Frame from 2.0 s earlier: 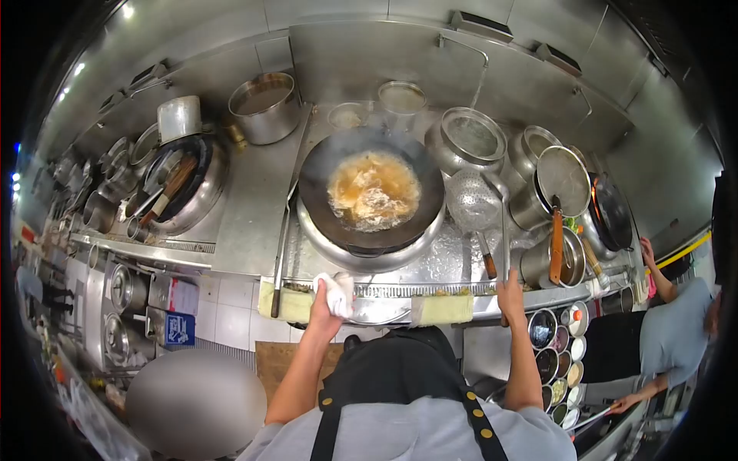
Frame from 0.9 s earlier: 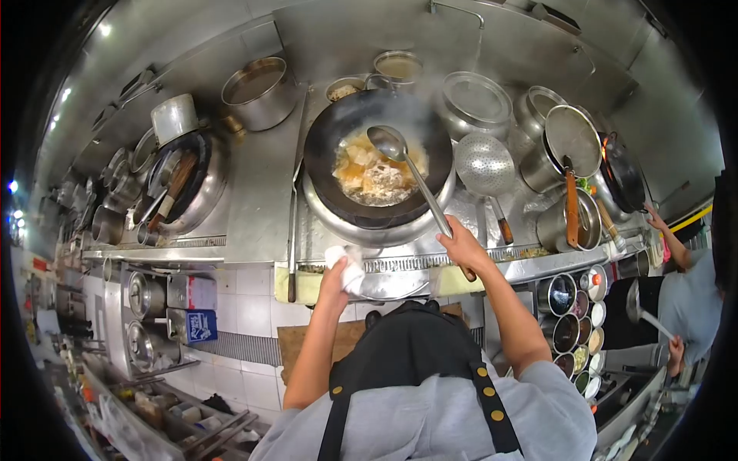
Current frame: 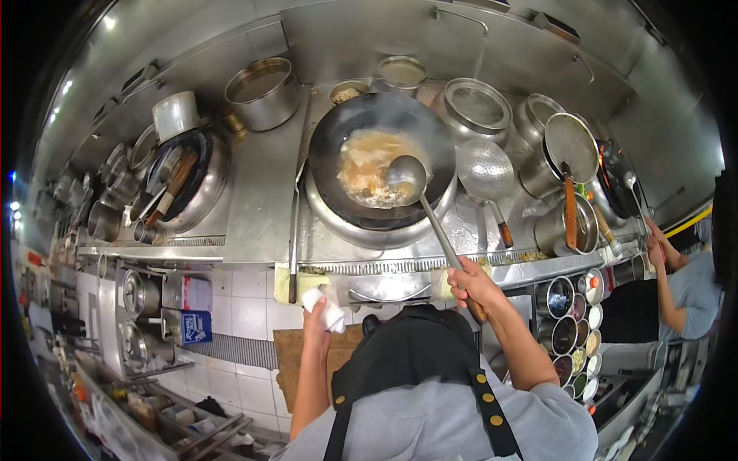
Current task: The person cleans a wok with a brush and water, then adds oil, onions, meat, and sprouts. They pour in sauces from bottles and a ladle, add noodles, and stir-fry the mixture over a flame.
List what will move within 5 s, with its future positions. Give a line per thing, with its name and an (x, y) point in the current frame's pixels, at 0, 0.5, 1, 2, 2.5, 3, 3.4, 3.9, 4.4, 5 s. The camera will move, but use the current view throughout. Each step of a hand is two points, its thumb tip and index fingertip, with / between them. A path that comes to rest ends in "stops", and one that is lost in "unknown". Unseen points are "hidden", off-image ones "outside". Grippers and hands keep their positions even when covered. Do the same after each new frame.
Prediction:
large black wok: (382, 160) (382, 160) (384, 158) (386, 160) (382, 160) (421, 156) (452, 157) (465, 157) (466, 156) (468, 143)
long-handled steel ladle: (432, 219) (394, 213) (496, 244) (494, 149) (435, 96) (477, 101) (509, 112) (517, 123) (520, 130) (525, 136)
white cloth: (325, 309) (321, 307) (362, 234) (371, 222) (364, 229) (436, 225) (493, 220) (522, 212) (527, 206) (536, 192)
left hand: (323, 296)/(320, 288) (312, 293)/(320, 288) (340, 219)/(360, 219) (366, 214)/(366, 212) (364, 220)/(361, 213) (409, 215)/(404, 210) (447, 210)/(438, 203) (461, 204)/(454, 198) (463, 197)/(459, 192) (481, 179)/(464, 168)
right hand: (450, 269)/(449, 265) (435, 257)/(416, 253) (501, 295)/(498, 282) (498, 190)/(506, 174) (479, 122)/(464, 106) (515, 137)/(504, 120) (539, 148)/(530, 127) (540, 157)/(532, 137) (540, 162)/(532, 145) (535, 168)/(530, 154)

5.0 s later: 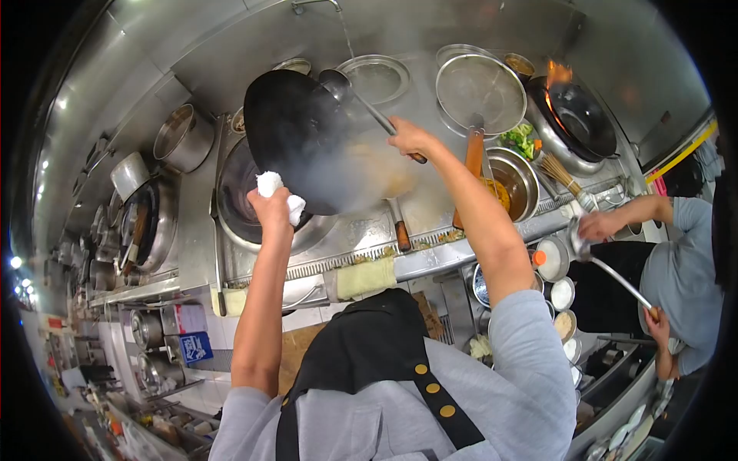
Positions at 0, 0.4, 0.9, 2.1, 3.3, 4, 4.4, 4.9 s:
large black wok: (300, 143) (268, 147) (269, 179) stops
long-handled steel ladle: (367, 107) (345, 99) (351, 104) (331, 195) (350, 138) (399, 163) (381, 90) (353, 116)
white cloth: (281, 196) (246, 209) (254, 244) (240, 299) stops
perforated steel skimmer with wooden handle: (384, 179) (384, 179) (384, 179) (384, 179) (375, 172) (369, 179) (371, 170) (358, 167)
left hand: (284, 185)/(269, 179) (245, 202)/(234, 196) (251, 236)/(247, 231) (234, 290)/(227, 287) (382, 221)/(390, 227) (347, 237)/(358, 240) (301, 284)/(311, 281) (361, 244)/(367, 247)
right hand: (388, 140)/(388, 123) (366, 136)/(370, 116) (359, 119)/(361, 122) (344, 222)/(344, 222) (374, 157)/(366, 158) (397, 219)/(410, 200) (374, 117)/(379, 117) (373, 134)/(366, 135)

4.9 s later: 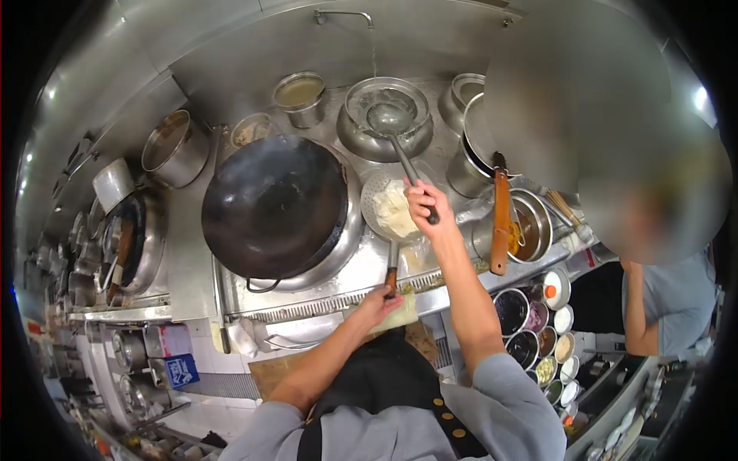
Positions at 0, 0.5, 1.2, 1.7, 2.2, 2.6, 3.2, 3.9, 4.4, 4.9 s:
long-handled steel ladle: (402, 156) (411, 281) (427, 146) (396, 140) (415, 225) (440, 227) (400, 131) (425, 212) (450, 207) (404, 129)
perforated steel skimmer with wooden handle: (394, 206) (379, 212) (398, 219) (406, 219) (393, 223) (395, 220) (400, 210) (403, 205) stops
left hand: (387, 283)/(392, 285) (343, 310)/(346, 301) (397, 276)/(396, 286) (405, 274)/(404, 280) (388, 268)/(386, 276) (382, 277)/(384, 278) (309, 343)/(310, 333) (395, 266)/(398, 277) (391, 271)/(400, 282) (323, 335)/(332, 331)
right hand: (422, 177)/(416, 178) (437, 327)/(430, 319) (419, 190)/(427, 175) (410, 154)/(403, 155) (437, 255)/(429, 253) (439, 280)/(450, 261) (398, 137)/(400, 142) (442, 238)/(438, 239) (449, 253)/(461, 232) (402, 144)/(402, 145)

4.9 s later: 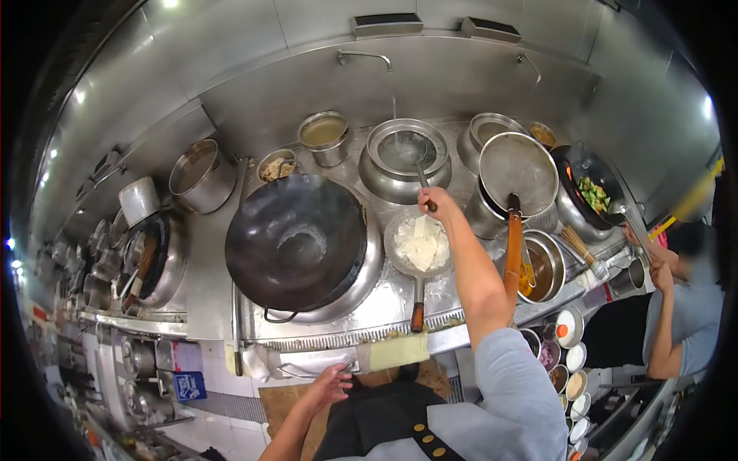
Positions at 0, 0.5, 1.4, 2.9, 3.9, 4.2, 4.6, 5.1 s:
long-handled steel ladle: (421, 173) (435, 221) (461, 269) (421, 294) (395, 199) (377, 257) (321, 285) (361, 298)
white cloth: (255, 362) (255, 362) (255, 362) (226, 376) (268, 355) (275, 312) (267, 321) (270, 321)
perforated steel skimmer with wooden handle: (420, 244) (419, 243) (444, 239) stops
left hand: (334, 367)/(344, 364) (407, 303)/(418, 308) (456, 296)/(456, 297) (215, 369)/(224, 354) (244, 346)/(267, 335) (275, 301)/(276, 299) (263, 305)/(269, 306) (272, 314)/(269, 306)
right hand: (419, 188)/(419, 189) (451, 244)/(448, 247) (468, 344)/(482, 321) (408, 367)/(412, 364) (403, 210)/(397, 212) (382, 297)/(386, 296) (316, 307)/(307, 310) (354, 365)/(361, 355)

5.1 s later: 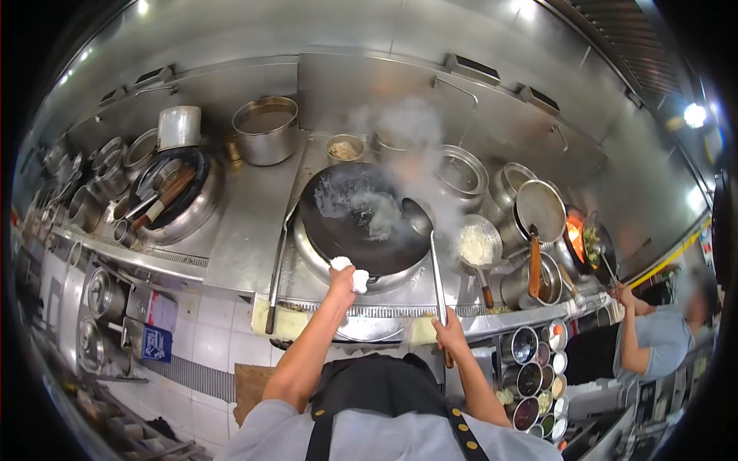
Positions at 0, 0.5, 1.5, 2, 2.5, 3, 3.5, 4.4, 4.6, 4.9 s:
large black wok: (364, 220) (407, 211) (366, 213) stops
long-handled steel ladle: (436, 267) (438, 255) (421, 311) (415, 319) stops
white cloth: (352, 273) (401, 242) (354, 267) (439, 404) (407, 456) (373, 434) (422, 434) (357, 264) stops
bamboo wok brush with white band: hidden hidden hidden hidden hidden hidden (488, 438) (422, 165) (345, 221) (335, 217)
left hand: (356, 266)/(351, 259) (389, 241)/(376, 213) (347, 256)/(345, 254) (424, 373)/(427, 373) (374, 441)/(378, 432) (346, 422)/(348, 412) (395, 419)/(392, 408) (355, 260)/(352, 258) (349, 252)/(349, 254) (354, 264)/(350, 257)
right hand: (433, 318)/(437, 311) (432, 292)/(446, 275) (396, 337)/(419, 322) (401, 457)/(402, 452) outside outside outside/(464, 458) (414, 197)/(429, 177) (377, 235)/(372, 209) (351, 238)/(354, 223)

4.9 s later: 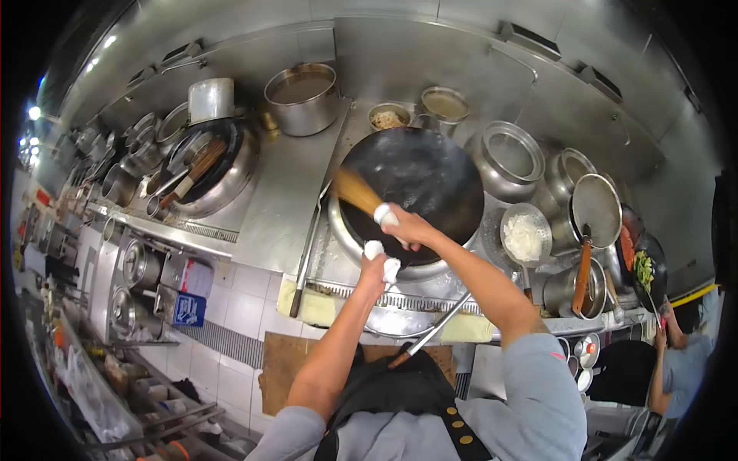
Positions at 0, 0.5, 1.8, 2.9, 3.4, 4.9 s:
long-handled steel ladle: (445, 319) (445, 319) (445, 319) (445, 319) (445, 319) (487, 308)
white cloth: (384, 262) (363, 282) (377, 266) (391, 375) (424, 415) (373, 361)
bamboo wok brush with white band: (369, 202) (455, 200) (529, 264) (511, 395) outside (466, 304)
left hand: (387, 254)/(384, 247) (367, 279)/(356, 263) (380, 259)/(368, 249) (400, 361)/(409, 368) (434, 420)/(437, 410) (376, 344)/(390, 351)
right hand: (385, 229)/(391, 209) (439, 219)/(457, 215) (522, 282)/(515, 281) (480, 402)/(486, 398) outside (455, 357)/(461, 355)

